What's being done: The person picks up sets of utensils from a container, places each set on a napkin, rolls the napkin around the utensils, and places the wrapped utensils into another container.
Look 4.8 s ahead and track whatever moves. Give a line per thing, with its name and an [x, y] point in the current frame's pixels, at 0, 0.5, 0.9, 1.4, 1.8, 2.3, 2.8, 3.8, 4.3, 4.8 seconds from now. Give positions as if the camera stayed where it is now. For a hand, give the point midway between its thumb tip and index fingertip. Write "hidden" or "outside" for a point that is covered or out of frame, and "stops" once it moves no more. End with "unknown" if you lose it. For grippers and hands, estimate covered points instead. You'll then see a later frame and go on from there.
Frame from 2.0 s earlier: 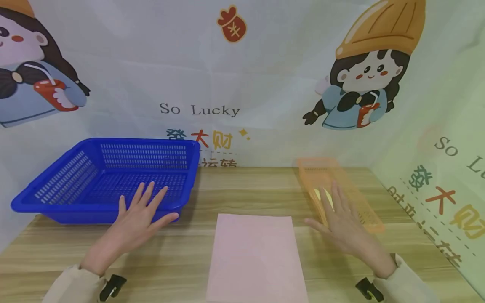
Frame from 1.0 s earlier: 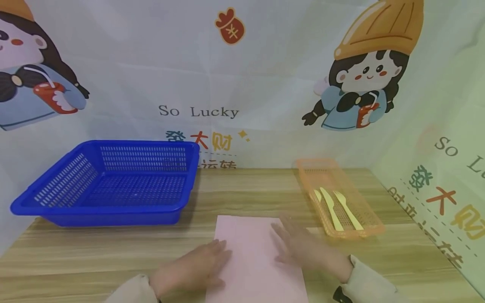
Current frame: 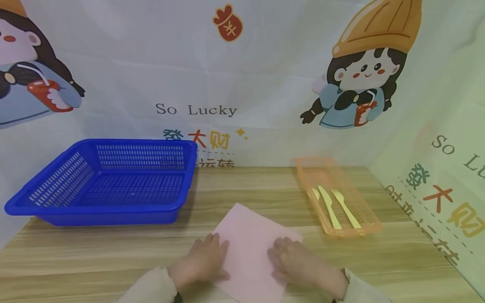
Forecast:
left hand: [223, 251] [220, 244] [228, 253] [227, 252] [228, 248] [230, 243] [269, 198] [310, 192] [312, 195] [308, 197]
right hand: [265, 256] [264, 258] [267, 252] [269, 252] [268, 247] [269, 240] [291, 191] [308, 196] unknown

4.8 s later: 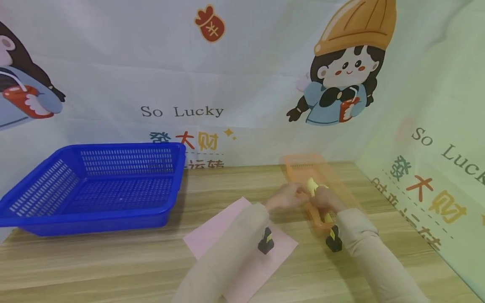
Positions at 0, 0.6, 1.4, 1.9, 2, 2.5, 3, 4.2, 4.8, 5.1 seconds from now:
yellow plastic spoon: [321, 201] [306, 175] [248, 194] [237, 205] [236, 209] [235, 218] [234, 218] [235, 218] [237, 220] [233, 215]
left hand: [298, 193] [281, 179] [242, 189] [232, 199] [231, 202] [230, 210] [228, 210] [229, 211] [238, 205] [253, 192]
right hand: [301, 197] [294, 174] [241, 191] [234, 219] [235, 222] [235, 229] [233, 231] [232, 225] [239, 220] [253, 204]

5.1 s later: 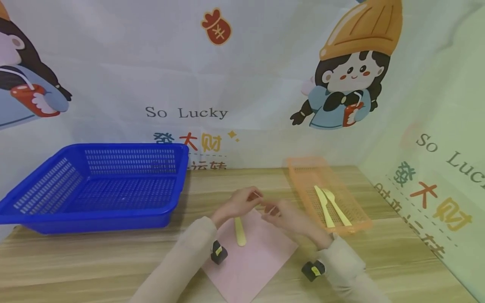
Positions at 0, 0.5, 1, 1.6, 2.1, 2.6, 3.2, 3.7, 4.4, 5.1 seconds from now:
yellow plastic knife: [324, 207] [324, 207] [324, 205] [324, 205] hidden hidden [315, 183] [290, 182] [260, 198] [249, 208]
left hand: [256, 195] [285, 189] [296, 193] [300, 202] [302, 204] [301, 205] [293, 194] [277, 183] [255, 196] [242, 203]
right hand: [255, 206] [301, 188] [308, 199] [311, 210] unknown

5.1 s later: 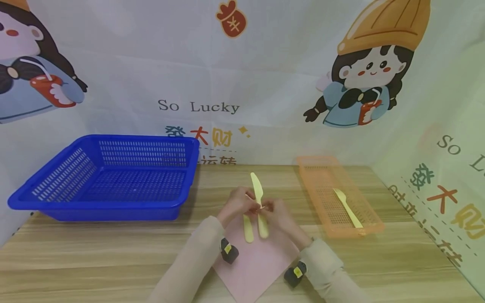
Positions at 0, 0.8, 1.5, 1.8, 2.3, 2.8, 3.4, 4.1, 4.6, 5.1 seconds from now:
yellow plastic spoon: [247, 220] [247, 220] [247, 220] [248, 220] [247, 220] [246, 220] [247, 221] [255, 210] stops
yellow plastic knife: [260, 205] [254, 220] [254, 219] [255, 219] [254, 218] [253, 217] [254, 218] [264, 207] stops
left hand: [251, 200] [242, 213] [242, 216] [242, 217] [241, 215] [242, 216] [244, 213] [266, 195] [292, 185] [306, 189]
right hand: [253, 205] [249, 214] [250, 221] [253, 231] [251, 229] [250, 227] [248, 221] [265, 202] [301, 183] [324, 185]

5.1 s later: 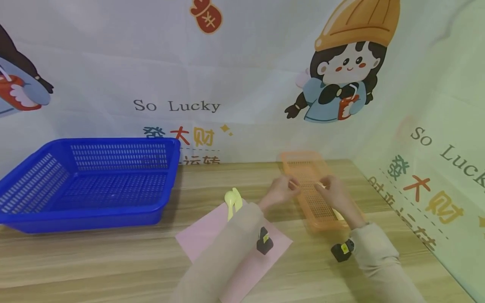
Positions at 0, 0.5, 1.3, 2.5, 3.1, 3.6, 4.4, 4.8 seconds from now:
yellow plastic fork: [335, 210] [328, 199] [324, 203] [287, 178] [265, 190] [254, 201] [249, 213] [246, 218]
left hand: [290, 185] [296, 192] [297, 199] [276, 182] [257, 188] [246, 196] [232, 224] [232, 228]
right hand: [307, 180] [311, 194] [314, 205] [277, 178] [256, 189] [245, 199] [241, 208] [242, 209]

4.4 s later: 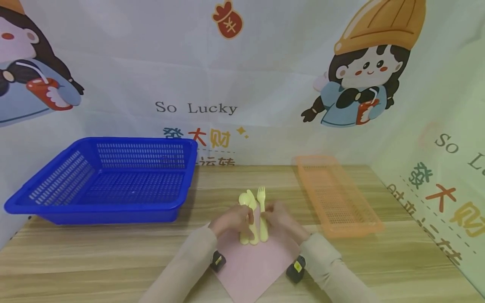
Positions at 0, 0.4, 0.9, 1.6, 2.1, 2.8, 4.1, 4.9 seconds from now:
left hand: [245, 225] [246, 229] [247, 228] [249, 228] [248, 227] [236, 227] [213, 244] [208, 237]
right hand: [255, 209] [255, 211] [254, 228] [254, 227] [251, 226] [262, 234] [271, 251] [272, 240]

